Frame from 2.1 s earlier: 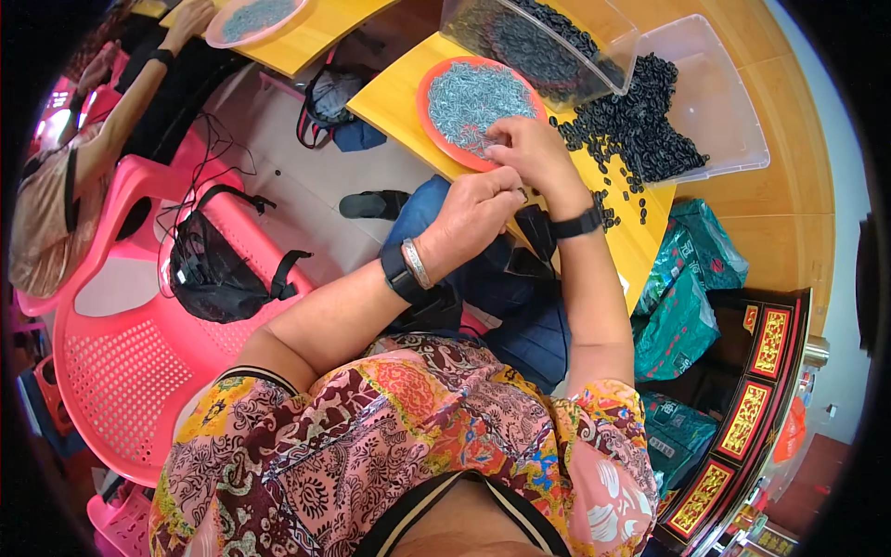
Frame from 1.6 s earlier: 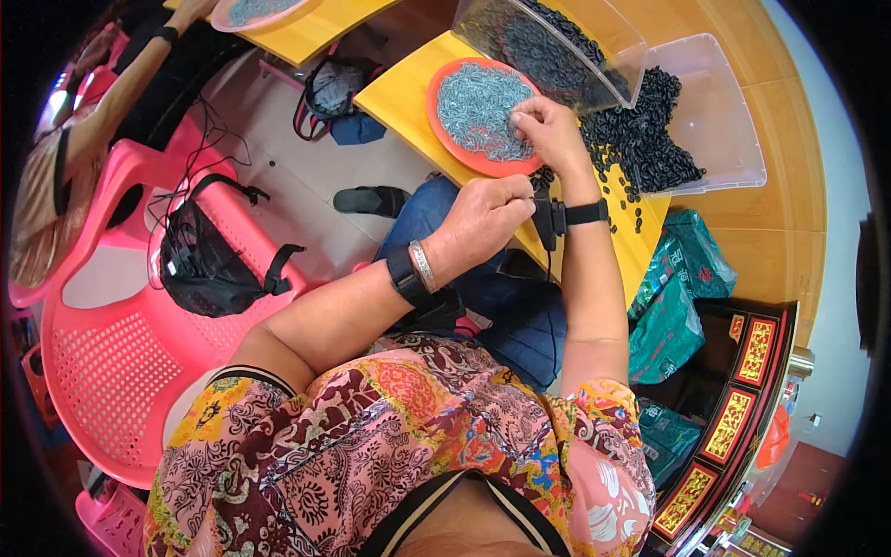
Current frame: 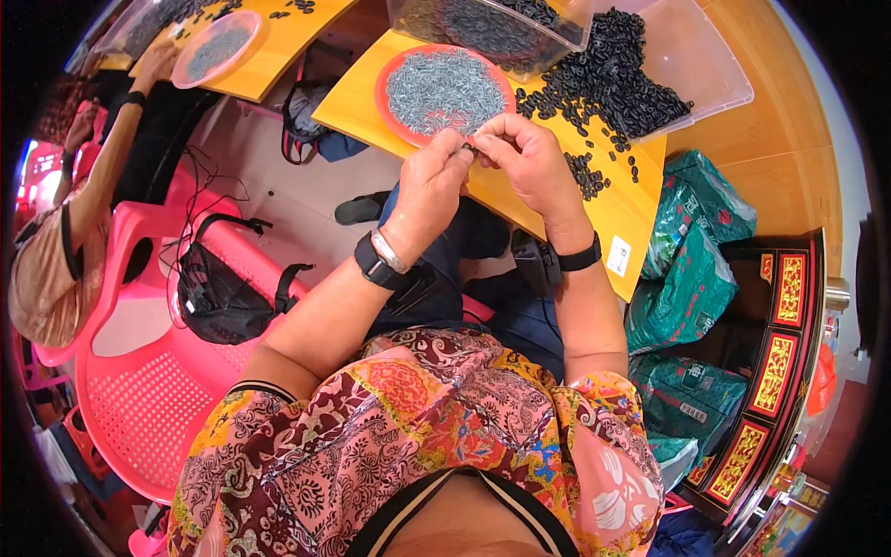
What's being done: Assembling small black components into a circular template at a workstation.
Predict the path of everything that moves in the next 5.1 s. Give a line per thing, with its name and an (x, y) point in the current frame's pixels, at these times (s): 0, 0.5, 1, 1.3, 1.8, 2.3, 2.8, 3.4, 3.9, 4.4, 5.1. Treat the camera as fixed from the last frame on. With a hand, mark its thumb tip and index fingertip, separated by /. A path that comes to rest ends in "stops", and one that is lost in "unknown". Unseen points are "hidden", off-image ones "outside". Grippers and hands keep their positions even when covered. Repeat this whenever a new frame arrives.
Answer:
small black plastic insert: (465, 145) (463, 150) (457, 142) (472, 149) (487, 158) (471, 176) (492, 164) (538, 178) (571, 246) (557, 224) (552, 230)
black oval plastic shell: hidden hidden hidden hidden hidden hidden hidden (597, 191) (583, 267) (570, 251) (567, 239)
left hand: (467, 151)/(467, 167) (464, 157)/(465, 172) (457, 149)/(460, 163) (468, 154)/(465, 164) (481, 162)/(476, 165) (465, 181)/(467, 175) (486, 169)/(482, 169) (529, 182)/(531, 191) (561, 239)/(564, 254) (544, 222)/(550, 237) (545, 229)/(547, 240)
right hand: (480, 140)/(477, 144) (476, 148)/(472, 150) (571, 140)/(569, 133) (593, 150)/(594, 149) (576, 154)/(578, 148) (566, 168)/(567, 159) (551, 170)/(551, 167) (601, 202)/(596, 178) (576, 286)/(579, 247) (572, 268)/(564, 230) (573, 254)/(570, 218)

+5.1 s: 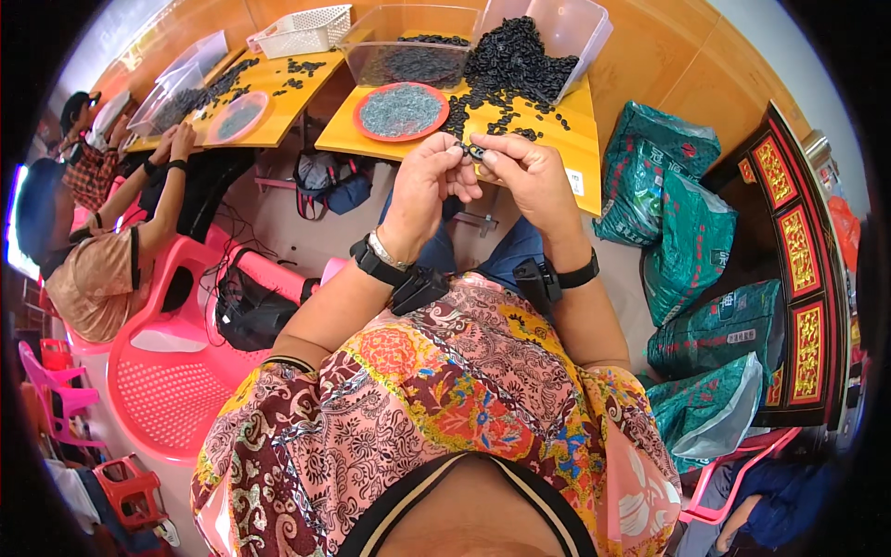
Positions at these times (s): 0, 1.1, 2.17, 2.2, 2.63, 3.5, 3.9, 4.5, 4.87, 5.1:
black oval plastic shell: (476, 152) (476, 153) (488, 162) (488, 162) (479, 158) (475, 159) (477, 164) (477, 166) (465, 187) (462, 177)
left hand: (454, 148)/(462, 158) (466, 163)/(467, 177) (485, 174)/(477, 167) (485, 174)/(477, 166) (481, 172)/(469, 161) (466, 163)/(469, 178) (469, 168)/(469, 185) (478, 180)/(467, 171) (467, 197)/(457, 191) (461, 182)/(459, 185)
right hand: (484, 160)/(473, 138) (485, 158)/(476, 147) (501, 172)/(490, 149) (499, 173)/(487, 150) (489, 174)/(477, 142) (483, 177)/(474, 150) (485, 178)/(475, 153) (486, 178)/(474, 153) (474, 197)/(460, 175) (472, 182)/(464, 165)

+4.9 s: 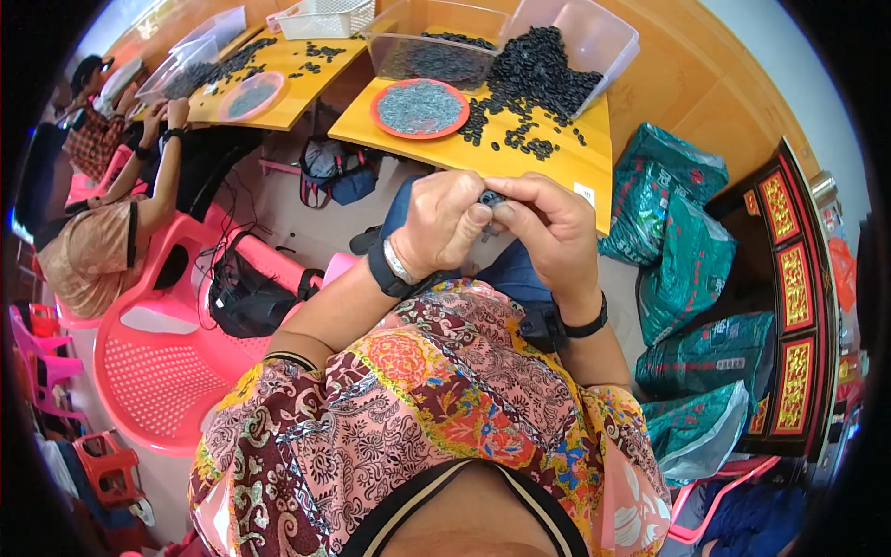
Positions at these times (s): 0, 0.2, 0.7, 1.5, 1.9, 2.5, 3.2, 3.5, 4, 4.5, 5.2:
black oval plastic shell: (490, 199) (486, 188) (487, 4) hidden hidden hidden hidden hidden hidden hidden hidden
small black plastic insert: hidden hidden hidden hidden hidden hidden hidden hidden (483, 130) (444, 152) (451, 160)
left hand: (494, 211)/(481, 202) (487, 194)/(482, 195) (451, 156)/(453, 173) (463, 175)/(456, 179) (463, 171)/(457, 178) (467, 180)/(461, 185) (469, 189)/(463, 194) (467, 190)/(461, 196) (459, 158)/(465, 165) (441, 156)/(447, 165) (447, 165)/(453, 173)
right hand: (497, 210)/(487, 186) (496, 194)/(490, 176) (499, 5)/(507, 1) (520, 137)/(526, 133) (534, 121)/(536, 122) (528, 143)/(531, 143) (516, 136)/(517, 133) (516, 132)/(516, 132) (486, 129)/(480, 124) (459, 151)/(451, 145) (460, 158)/(459, 157)

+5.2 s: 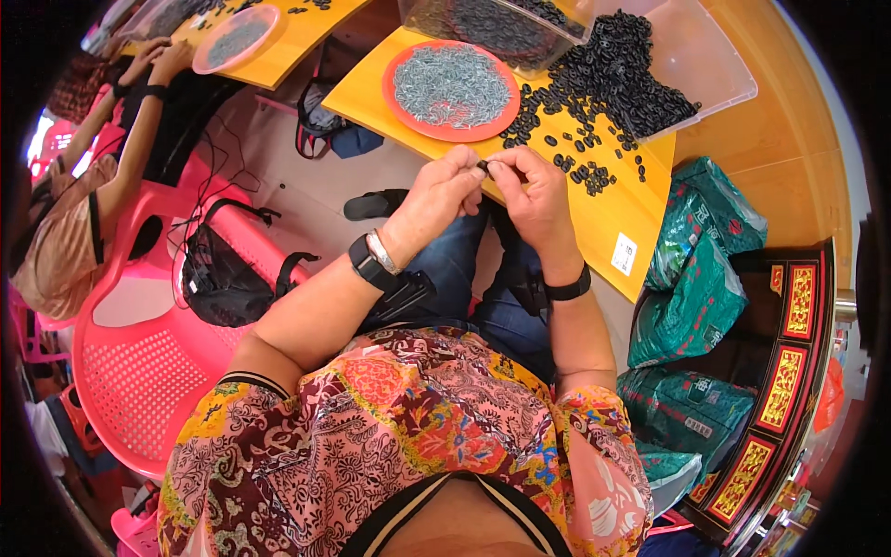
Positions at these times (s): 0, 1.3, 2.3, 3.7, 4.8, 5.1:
right hand: (495, 168)/(494, 165) (482, 145)/(480, 139) (495, 89)/(491, 84) (471, 100)/(473, 99) (457, 118)/(460, 119) (460, 114)/(463, 114)

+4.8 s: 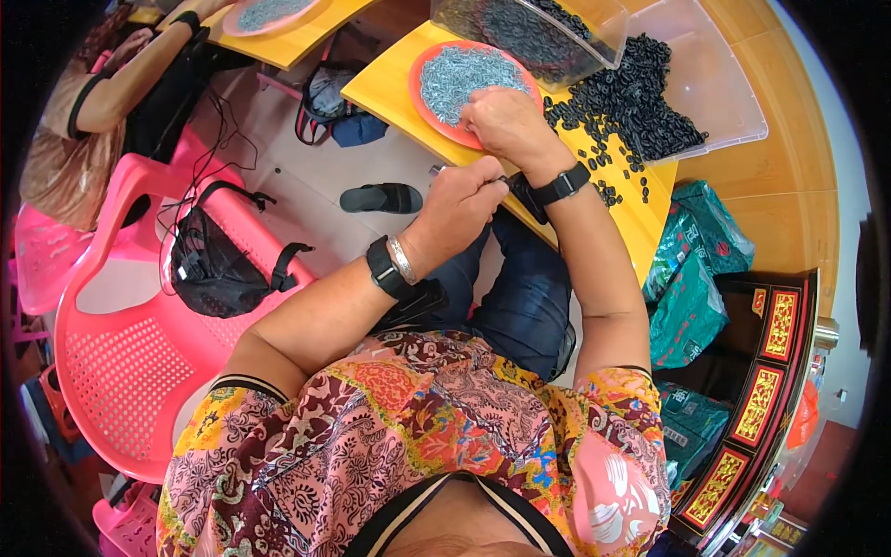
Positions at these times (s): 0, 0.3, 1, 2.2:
tiny silver metal spring: hidden hidden (520, 121) (502, 175)
right hand: (475, 122)/(477, 123) (477, 117)/(479, 117) (527, 124)/(519, 115) (509, 178)/(504, 181)

